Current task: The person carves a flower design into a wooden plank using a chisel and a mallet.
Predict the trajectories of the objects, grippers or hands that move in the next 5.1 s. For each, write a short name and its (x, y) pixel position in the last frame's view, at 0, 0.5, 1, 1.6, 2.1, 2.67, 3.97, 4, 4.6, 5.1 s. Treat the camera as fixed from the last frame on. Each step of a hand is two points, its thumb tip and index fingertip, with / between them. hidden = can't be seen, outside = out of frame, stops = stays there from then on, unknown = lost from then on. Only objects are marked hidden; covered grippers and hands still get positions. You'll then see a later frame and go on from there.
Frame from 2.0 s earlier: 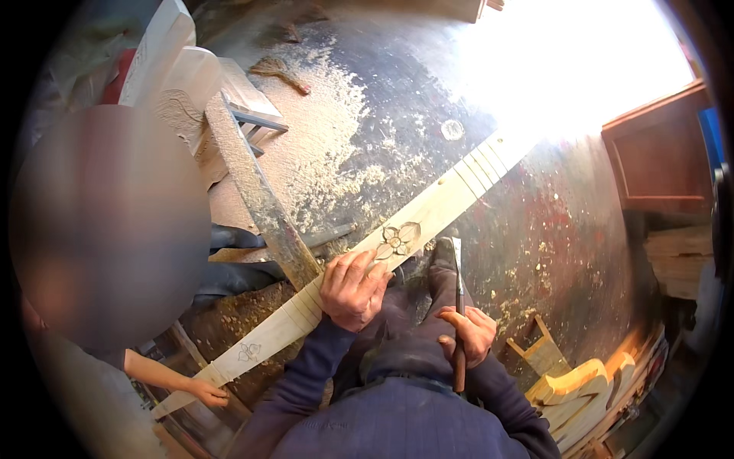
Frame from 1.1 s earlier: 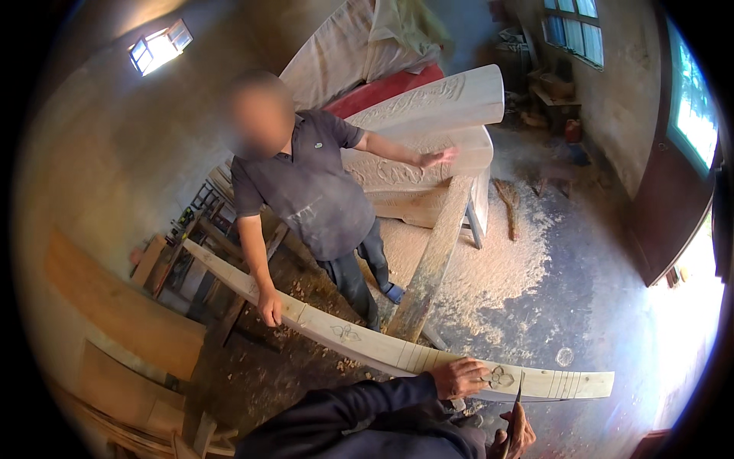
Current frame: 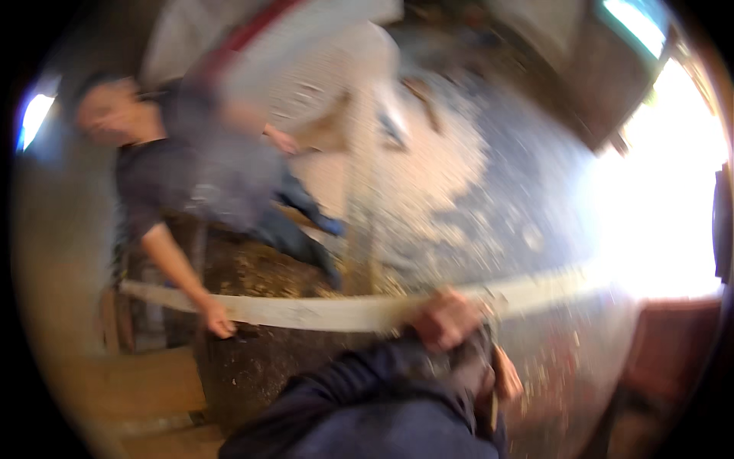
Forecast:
wood-handled chisel: (494, 384) (472, 375) (473, 372) (474, 370) (476, 366) (483, 362) (482, 368) (483, 369) (482, 363) (484, 371)
left hand: (473, 325)/(483, 306) (480, 343)/(476, 282) (480, 341)/(478, 282) (480, 340)/(477, 281) (479, 341)/(478, 279) (480, 338)/(478, 278) (479, 341)/(479, 281) (479, 340)/(479, 281) (478, 339)/(479, 281) (476, 317)/(471, 280)
right hand: (488, 362)/(500, 346) (465, 379)/(478, 361) (466, 377)/(478, 359) (471, 376)/(479, 359) (471, 373)/(480, 357) (478, 367)/(486, 352) (478, 377)/(486, 358) (478, 377)/(486, 358) (478, 373)/(484, 354) (476, 374)/(486, 360)

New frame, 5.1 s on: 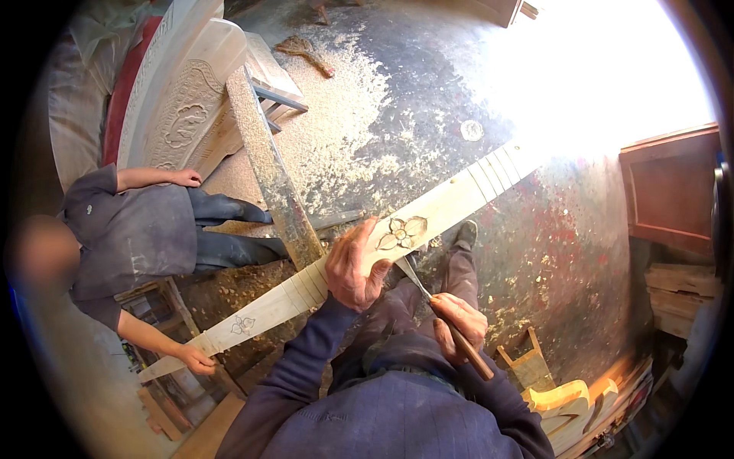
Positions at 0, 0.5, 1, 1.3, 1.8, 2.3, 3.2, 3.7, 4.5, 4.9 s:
wood-handled chisel: (442, 313) (476, 295) (459, 244) (373, 220) (326, 275) (317, 277) (322, 275) (322, 273) stops
left hand: (391, 260)/(369, 220) (363, 243)/(364, 223) (357, 244)/(356, 226) (340, 262)/(342, 234) (249, 247)/(311, 234) (238, 275)/(306, 261) (232, 288)/(297, 267) (231, 291)/(289, 263) (225, 310)/(280, 265) (223, 303)/(279, 260)
right hand: (436, 319)/(436, 302) (469, 298)/(470, 283) (418, 244)/(445, 229) (359, 213)/(359, 193) (315, 289)/(302, 273) (311, 293)/(299, 275) (297, 303)/(305, 282) (300, 302)/(311, 277) (301, 295)/(315, 274) (299, 293)/(314, 271)

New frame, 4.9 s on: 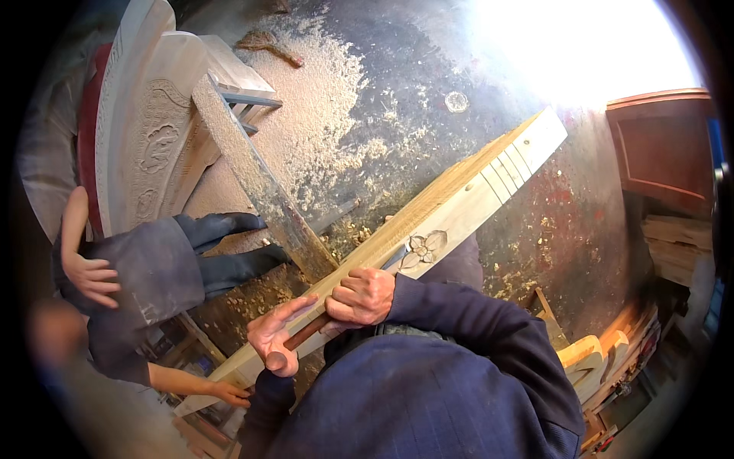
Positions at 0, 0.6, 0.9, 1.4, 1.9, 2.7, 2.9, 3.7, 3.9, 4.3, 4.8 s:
wood-handled chisel: (345, 299) (343, 295) (337, 287) (342, 291) (343, 292) (338, 281) (337, 278) (332, 277) (333, 277) (335, 277) (333, 268)
left hand: (266, 368)/(301, 297) (256, 354)/(298, 291) (235, 323)/(279, 267) (270, 335)/(315, 288) (266, 335)/(318, 286) (268, 314)/(311, 271) (266, 307)/(311, 268) (235, 283)/(298, 267) (235, 286)/(300, 270) (237, 281)/(303, 273) (241, 259)/(296, 265)
right hand: (328, 323)/(339, 300) (324, 311)/(334, 293) (322, 303)/(326, 285) (329, 311)/(329, 297) (327, 314)/(328, 299) (318, 298)/(328, 288) (315, 296)/(324, 284) (316, 288)/(310, 272) (317, 289)/(312, 274) (318, 290)/(313, 274) (308, 284)/(313, 266)

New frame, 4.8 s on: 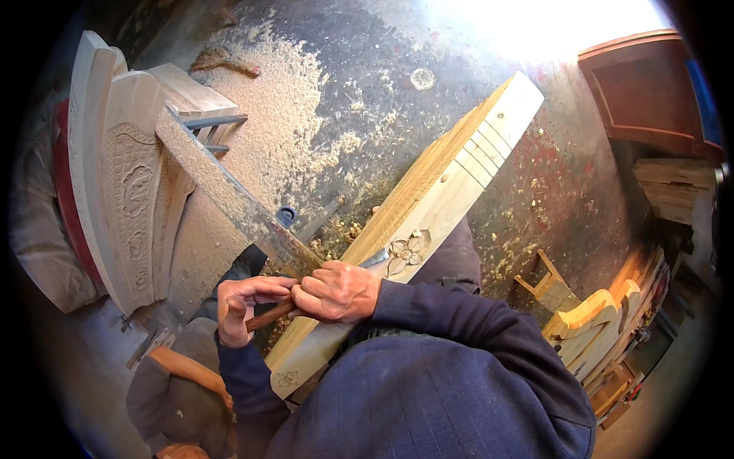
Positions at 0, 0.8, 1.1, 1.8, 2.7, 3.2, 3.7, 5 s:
wood-handled chisel: (320, 289) (313, 281) (310, 278) (320, 298) (336, 314) (337, 314) (337, 315) (340, 308)
left hand: (224, 306)/(284, 292) (182, 301)/(255, 260) (161, 297)/(230, 252) (156, 282)/(221, 242) (257, 361)/(306, 307) (274, 367)/(313, 312) (280, 367)/(313, 313) (293, 342)/(315, 305)
right hand: (300, 308)/(300, 290) (291, 294)/(293, 274) (291, 288)/(295, 270) (305, 304)/(304, 286) (325, 334)/(326, 321) (326, 342)/(331, 325) (326, 340)/(333, 325) (335, 330)/(338, 318)

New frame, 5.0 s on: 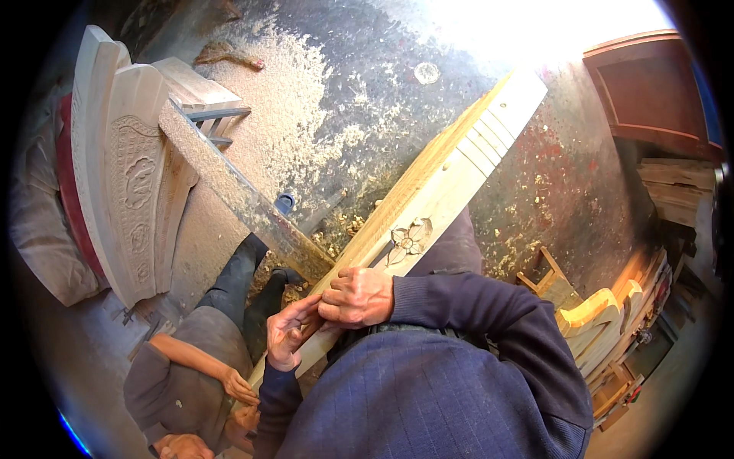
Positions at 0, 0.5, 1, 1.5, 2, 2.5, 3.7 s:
wood-handled chisel: (339, 298) (340, 312) (343, 318) (343, 319) (332, 316) (330, 309) (319, 320)
left hand: (290, 331)/(315, 295) (291, 366)/(311, 314) (296, 381)/(316, 325) (295, 382)/(316, 326) (266, 368)/(298, 317) (269, 359)/(295, 310) (200, 335)/(271, 300)
right hand: (333, 320)/(337, 308) (333, 339)/(336, 323) (336, 350)/(339, 332) (336, 351)/(342, 332) (324, 339)/(326, 325) (319, 331)/(321, 319) (314, 331)/(301, 317)

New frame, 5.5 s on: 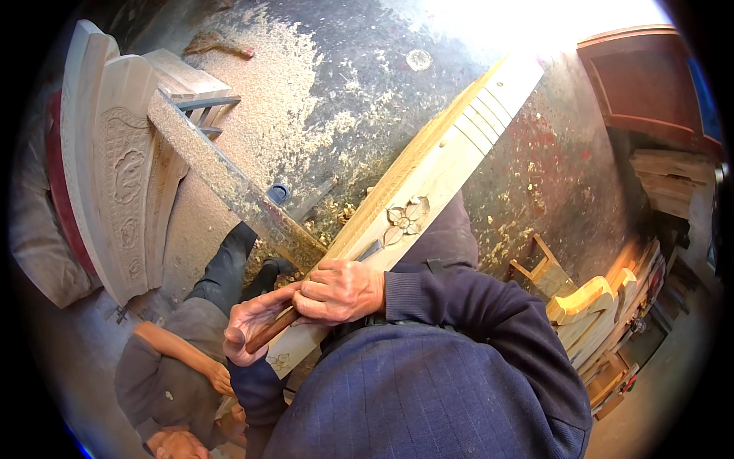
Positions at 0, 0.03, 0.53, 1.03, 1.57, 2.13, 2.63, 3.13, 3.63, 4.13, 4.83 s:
wood-handled chisel: (318, 293) (318, 293) (313, 292) (314, 291) (311, 285) (315, 291) (316, 293) (312, 292) (311, 284) (307, 271) (307, 244)
left hand: (220, 334)/(286, 289) (218, 333)/(286, 288) (213, 327)/(279, 288) (215, 331)/(283, 289) (191, 322)/(272, 276) (211, 337)/(278, 287) (224, 343)/(283, 290) (240, 341)/(287, 289) (237, 331)/(281, 281) (224, 311)/(274, 269) (211, 234)/(270, 221)
right hand: (309, 308)/(301, 294) (309, 307)/(300, 294) (307, 303)/(297, 291) (305, 306)/(299, 291) (300, 294)/(294, 279) (305, 307)/(303, 294) (306, 310)/(308, 297) (304, 307)/(304, 293) (291, 304)/(299, 285) (286, 289)/(291, 272) (283, 255)/(285, 234)

